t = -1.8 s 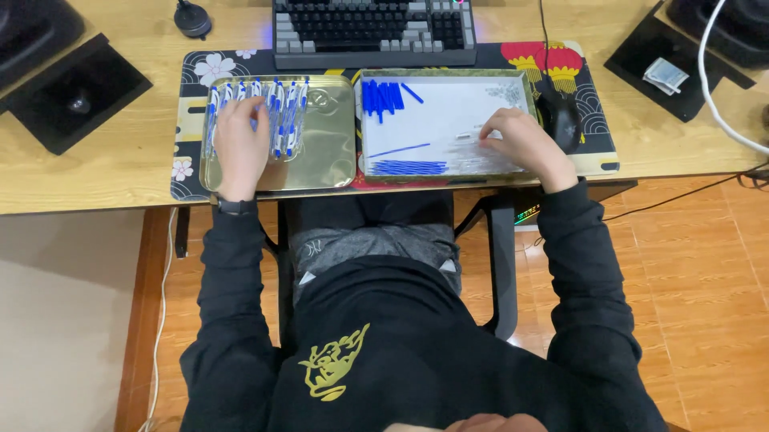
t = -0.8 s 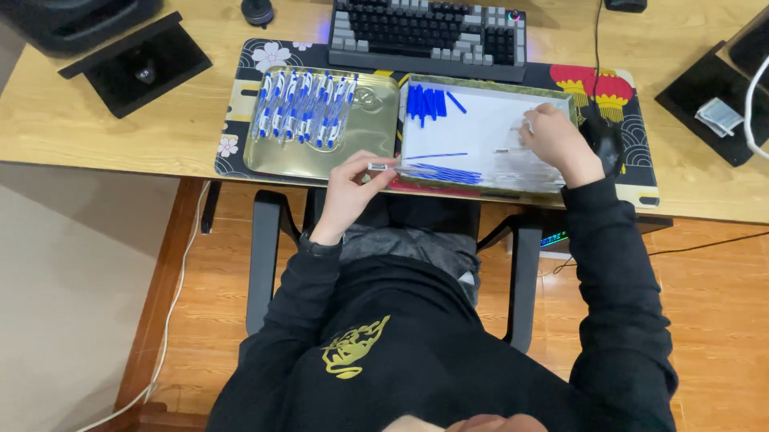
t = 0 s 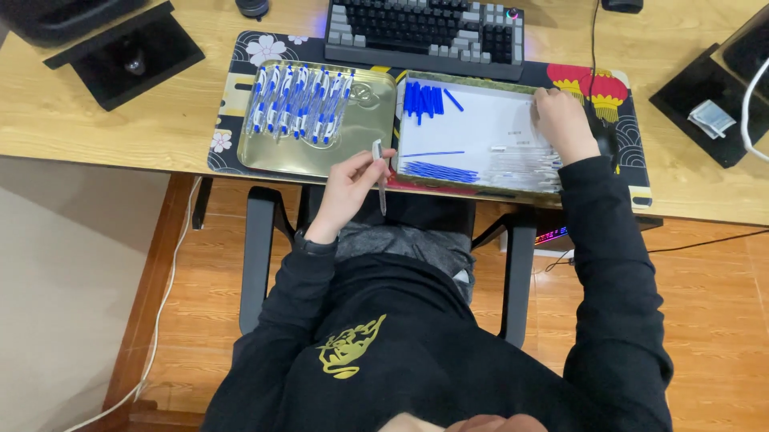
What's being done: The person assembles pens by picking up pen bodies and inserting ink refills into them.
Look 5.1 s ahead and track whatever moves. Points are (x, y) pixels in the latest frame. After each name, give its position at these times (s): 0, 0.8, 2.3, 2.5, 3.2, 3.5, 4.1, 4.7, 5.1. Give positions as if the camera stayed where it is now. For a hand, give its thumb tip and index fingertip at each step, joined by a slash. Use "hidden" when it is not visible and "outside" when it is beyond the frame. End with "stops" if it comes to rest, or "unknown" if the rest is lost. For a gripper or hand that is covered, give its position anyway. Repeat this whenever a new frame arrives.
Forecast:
clear pen barrel with white clip: (380, 178) (391, 179) (393, 172) (380, 162) (396, 179) (378, 165) (385, 177) (387, 180) (382, 174)
thin blue ink refill: (433, 154) (433, 154) (433, 154) (433, 154) (424, 144) (435, 157) (434, 167) (425, 170) (418, 160)
left hand: (382, 161)/(393, 156) (404, 180)/(411, 161) (404, 177)/(412, 160) (391, 165)/(396, 148) (408, 180)/(420, 164) (388, 164)/(396, 150) (403, 175)/(404, 168) (406, 178)/(407, 171) (402, 174)/(405, 163)
right hand: (542, 111)/(541, 106) (491, 129)/(487, 119) (430, 165)/(428, 141) (436, 149)/(431, 146) (439, 147)/(442, 145) (442, 157)/(435, 153) (447, 165)/(440, 163) (440, 166)/(435, 163) (456, 139)/(443, 104)

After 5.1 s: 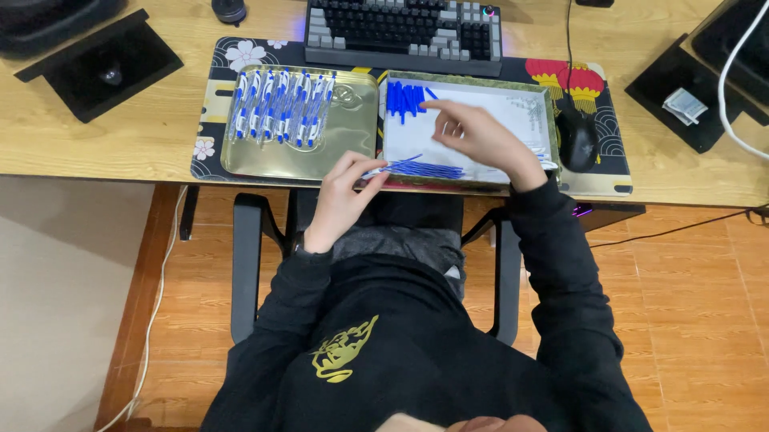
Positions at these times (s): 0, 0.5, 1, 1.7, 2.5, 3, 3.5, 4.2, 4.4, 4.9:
clear pen barrel with white clip: (367, 178) (360, 174) (371, 182) (378, 185) (377, 188) (376, 189) (376, 188) (386, 192) (391, 189) (371, 179)
blue pen plunger: (431, 94) (437, 99) (440, 102) (415, 176) (408, 176) (408, 181) (402, 180) hidden hidden hidden
left hand: (386, 176)/(388, 165) (375, 169)/(381, 153) (388, 181)/(395, 168) (395, 184)/(401, 173) (396, 185)/(403, 175) (398, 186)/(401, 177) (397, 184)/(400, 175) (407, 194)/(406, 171) (406, 192)/(410, 167) (382, 177)/(383, 150)
right hand: (438, 139)/(423, 105) (446, 100)/(446, 102) (445, 115)/(451, 112) (417, 179)/(412, 172) (415, 176)/(407, 172) (411, 184)/(399, 172) (409, 178)/(404, 173) (405, 191)/(402, 187) (424, 205)/(416, 173) (462, 235)/(461, 233)

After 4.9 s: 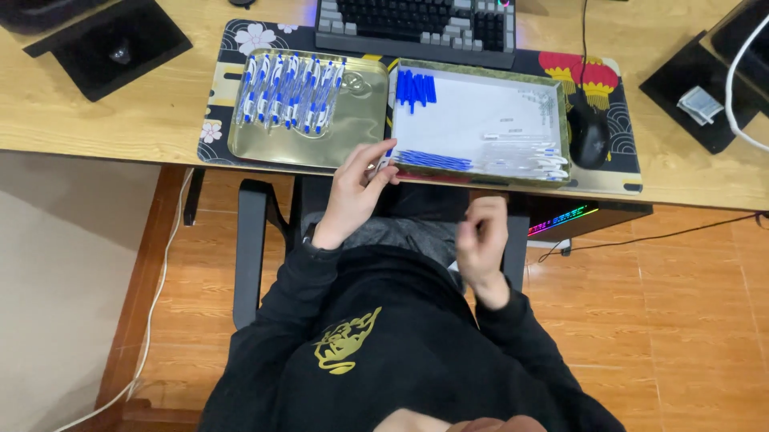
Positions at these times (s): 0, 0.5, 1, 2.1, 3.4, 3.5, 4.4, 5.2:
clear pen barrel with white clip: (381, 166) (380, 164) (393, 171) (397, 176) (395, 173) (396, 174) (397, 178) (293, 71)
left hand: (392, 164)/(394, 137) (394, 167)/(396, 138) (403, 177)/(409, 152) (388, 163)/(387, 134) (397, 175)/(372, 121) (397, 176)/(383, 130) (395, 176)/(381, 129) (298, 78)/(293, 65)
right hand: (471, 226)/(469, 224) (593, 202)/(587, 184) (601, 179)/(583, 175) (393, 204)/(384, 197) (405, 206)/(393, 198) (404, 206)/(392, 198) (400, 208)/(392, 198) (417, 200)/(403, 195)

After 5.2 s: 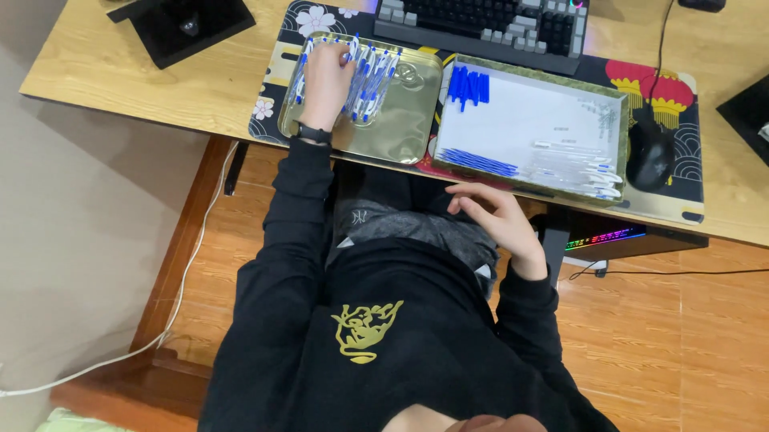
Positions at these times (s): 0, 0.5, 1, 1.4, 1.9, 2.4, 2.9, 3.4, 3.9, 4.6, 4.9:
clear pen barrel with white clip: hidden (564, 153) (564, 153) (564, 153) (582, 145) (518, 172) (437, 159) (439, 159) (451, 162) stops
small metal spring: (561, 128) (561, 128) (561, 128) (561, 128) (561, 128) (561, 128) (561, 128) (560, 127) (534, 122) (467, 163) hidden
left hand: (354, 62)/(351, 49) (409, 121)/(416, 110) (433, 155)/(443, 150) (436, 158)/(448, 152) (438, 156)/(450, 152) (460, 188)/(467, 158) (432, 155)/(446, 134) (434, 156)/(447, 130) (447, 170)/(455, 152) (454, 173)/(463, 160) (450, 169)/(460, 157)
right hand: (460, 199)/(446, 193) (526, 151)/(524, 135) (504, 165)/(505, 155) (522, 152)/(523, 146) (578, 148)/(578, 146) (504, 179)/(496, 171) (554, 126)/(549, 119) (566, 129)/(565, 130) (537, 128)/(534, 119) (467, 165)/(464, 158) (462, 165)/(461, 156)

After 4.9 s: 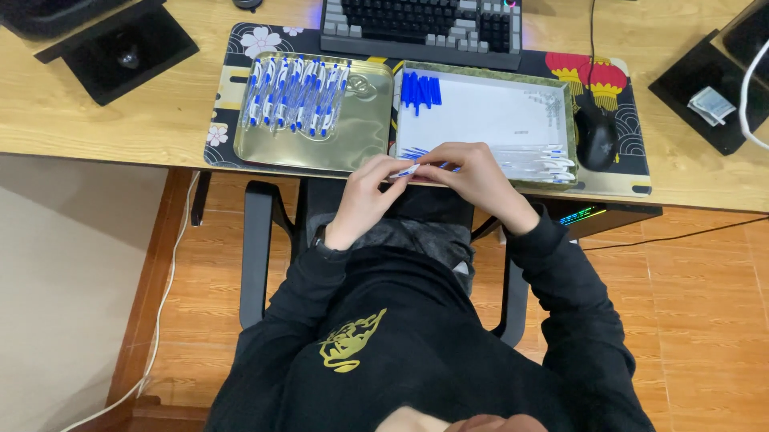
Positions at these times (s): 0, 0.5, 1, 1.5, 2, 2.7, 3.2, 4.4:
clear pen barrel with white clip: (398, 175) (388, 165) (391, 164) (389, 166) (383, 170) (381, 164) stops
thin blue ink refill: hidden (429, 153) (430, 148) (429, 139) (432, 153) (437, 137) (410, 151) hidden
left hand: (406, 174)/(415, 162) (400, 167)/(403, 155) (402, 167)/(406, 155) (399, 166)/(403, 155) (399, 168)/(399, 161) (394, 165)/(396, 151) stops
right hand: (417, 169)/(415, 161) (437, 154)/(438, 150) (439, 149)/(444, 151) (434, 148)/(440, 144) (430, 155)/(423, 152) (449, 128)/(438, 130) (430, 152)/(419, 128) (466, 104)/(461, 107)

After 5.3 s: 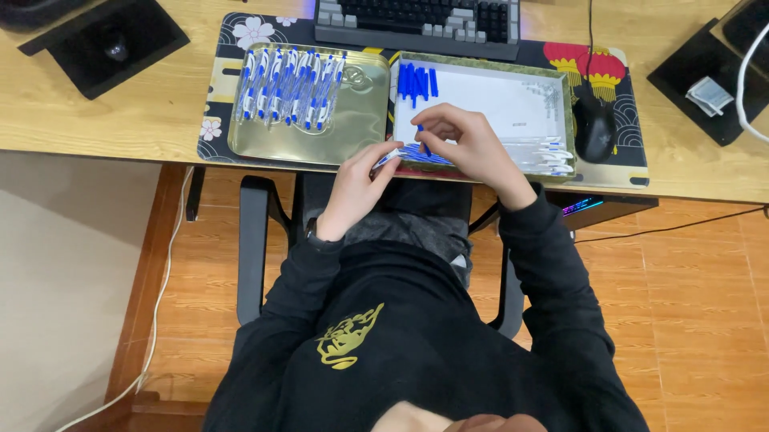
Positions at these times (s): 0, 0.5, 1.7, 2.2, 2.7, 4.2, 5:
clear pen barrel with white clip: (383, 161) (382, 167) (378, 168) (384, 170) (389, 172) (405, 164) (412, 170)
blue pen plunger: (424, 139) (422, 154) (404, 153) (402, 163) hidden hidden hidden
left hand: (396, 160)/(405, 144) (400, 165)/(404, 152) (398, 163)/(400, 154) (403, 168)/(405, 156) (408, 178)/(396, 151) (399, 169)/(406, 158) (401, 173)/(413, 161)
right hand: (422, 137)/(411, 118) (406, 156)/(396, 151) (413, 152)/(411, 144) (405, 164)/(404, 157) (403, 169)/(403, 165) (433, 151)/(411, 158) (439, 155)/(421, 161)

